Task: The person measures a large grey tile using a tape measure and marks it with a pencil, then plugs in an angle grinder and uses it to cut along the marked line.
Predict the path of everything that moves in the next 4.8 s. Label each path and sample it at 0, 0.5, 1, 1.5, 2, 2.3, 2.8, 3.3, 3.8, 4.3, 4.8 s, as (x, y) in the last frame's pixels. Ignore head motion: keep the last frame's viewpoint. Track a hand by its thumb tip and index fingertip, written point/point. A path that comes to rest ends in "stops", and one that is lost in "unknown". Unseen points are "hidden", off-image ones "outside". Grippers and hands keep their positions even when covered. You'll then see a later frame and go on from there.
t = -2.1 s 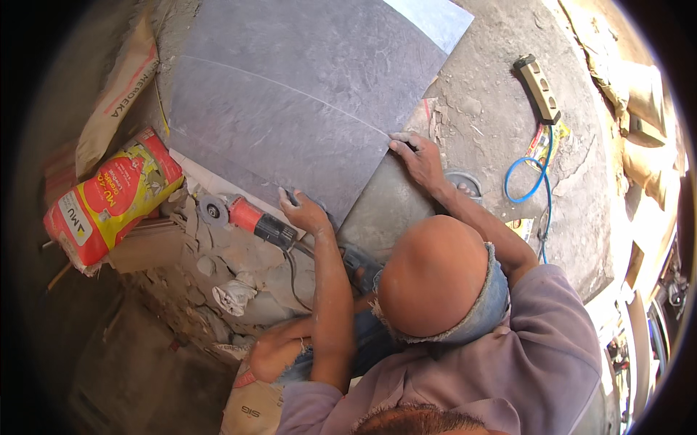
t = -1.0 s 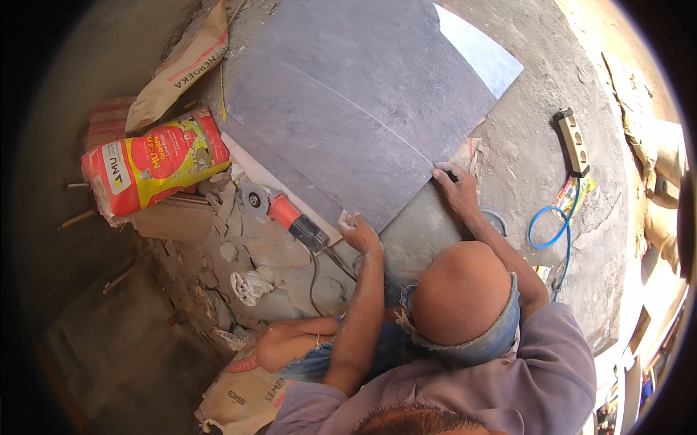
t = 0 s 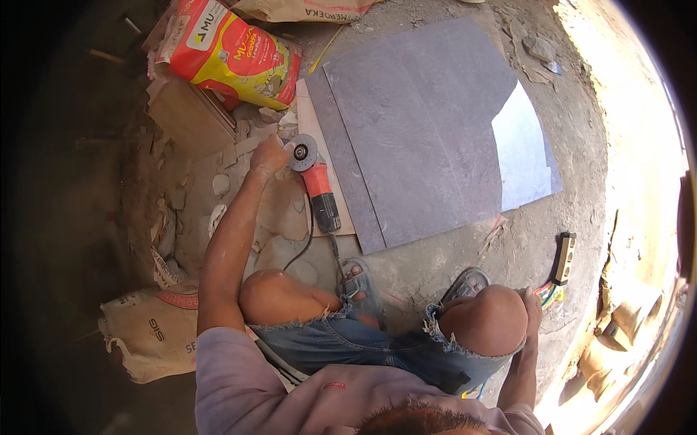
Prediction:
red plug with black cord: hidden hidden (287, 196) (424, 175) (572, 291) (580, 269) (570, 257) (570, 255) (569, 258) stops
left hand: (299, 145)/(284, 141) (334, 192)/(320, 192) (300, 216)/(296, 212) (409, 228)/(413, 210) (401, 279)/(412, 265) (393, 276)/(401, 263) (400, 269)/(406, 256) unknown
right hand: (521, 291)/(503, 298) (456, 236)/(460, 234) (448, 231)/(455, 226) (417, 187)/(403, 189) (570, 294)/(567, 295) (583, 273)/(584, 274) (571, 257)/(575, 262) (571, 257)/(572, 261) (568, 258)/(570, 260) (564, 256)/(569, 257) (563, 264)/(569, 263)

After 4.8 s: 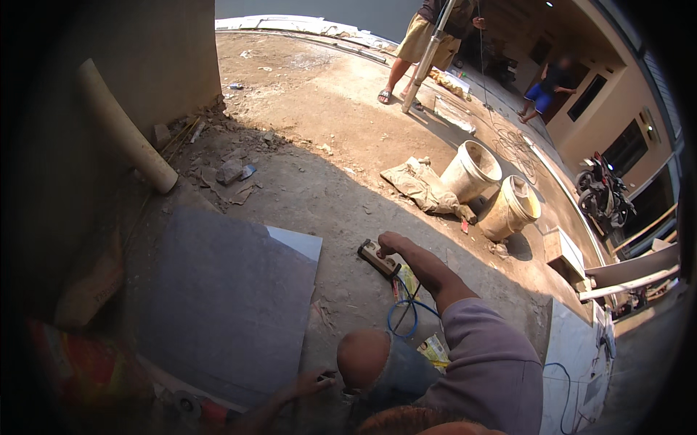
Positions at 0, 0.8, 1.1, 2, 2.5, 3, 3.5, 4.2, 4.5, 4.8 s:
red and black angle grinder: (213, 411) (213, 411) (213, 411) (213, 411) (213, 411) (213, 411) (213, 415) outside outside (190, 424)
left hand: (334, 381)/(334, 373) (324, 388)/(324, 380) (321, 387)/(322, 378) (324, 387)/(322, 378) (318, 380)/(313, 373) (262, 411)/(263, 411) (222, 404)/(217, 412) outside outside outside/(177, 407)
right hand: (384, 257)/(387, 250) (387, 259)/(391, 254) (379, 253)/(384, 251) (379, 257)/(383, 256) (377, 253)/(382, 253) (255, 393)/(242, 380) (254, 433)/(239, 412) outside outside (242, 427)/(201, 401)

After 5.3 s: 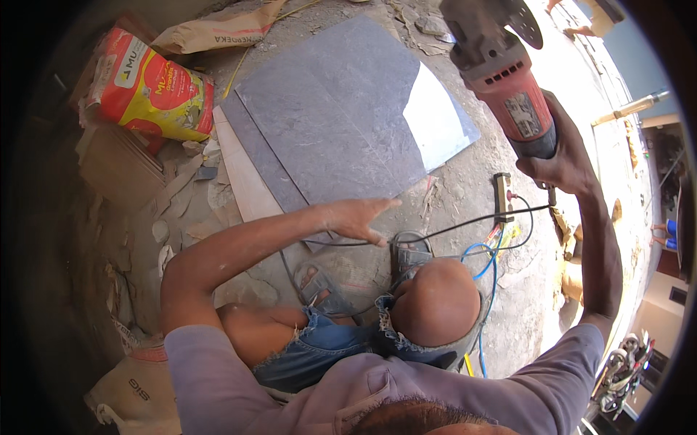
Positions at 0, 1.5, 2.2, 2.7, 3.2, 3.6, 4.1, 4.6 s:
red and black angle grinder: (514, 100) (480, 150) (499, 184) (496, 183) (525, 180) (495, 191) (443, 176) (442, 180)
left hand: (382, 246)/(394, 199) (414, 285)/(412, 271) (396, 272)/(398, 263) (392, 273)/(396, 265) (500, 272)/(506, 270) (448, 226)/(453, 226) (442, 187)/(441, 176) (422, 180)/(438, 179)
right hand: (524, 164)/(518, 93) (483, 201)/(478, 175) (489, 227)/(490, 206) (486, 228)/(487, 200) (519, 227)/(516, 202) (488, 235)/(489, 203) (438, 223)/(440, 191) (440, 224)/(433, 204)

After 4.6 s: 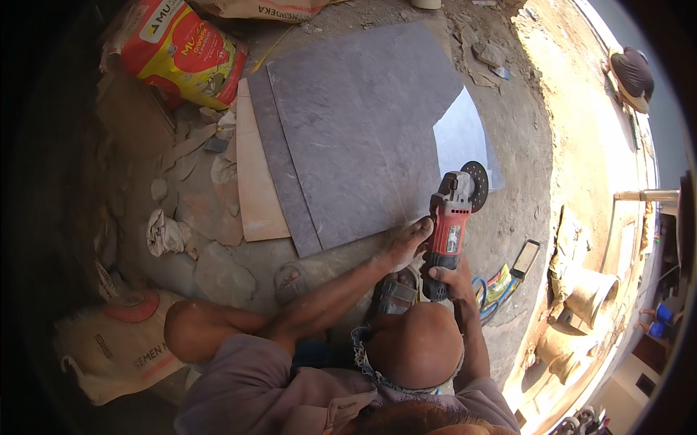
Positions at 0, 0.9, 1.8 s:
red and black angle grinder: (450, 228) (426, 202) (436, 214)
left hand: (429, 221)/(446, 221) (399, 187)/(433, 189) (416, 199)/(443, 204)
right hand: (433, 272)/(433, 246) (413, 248)/(412, 222) (426, 255)/(420, 237)

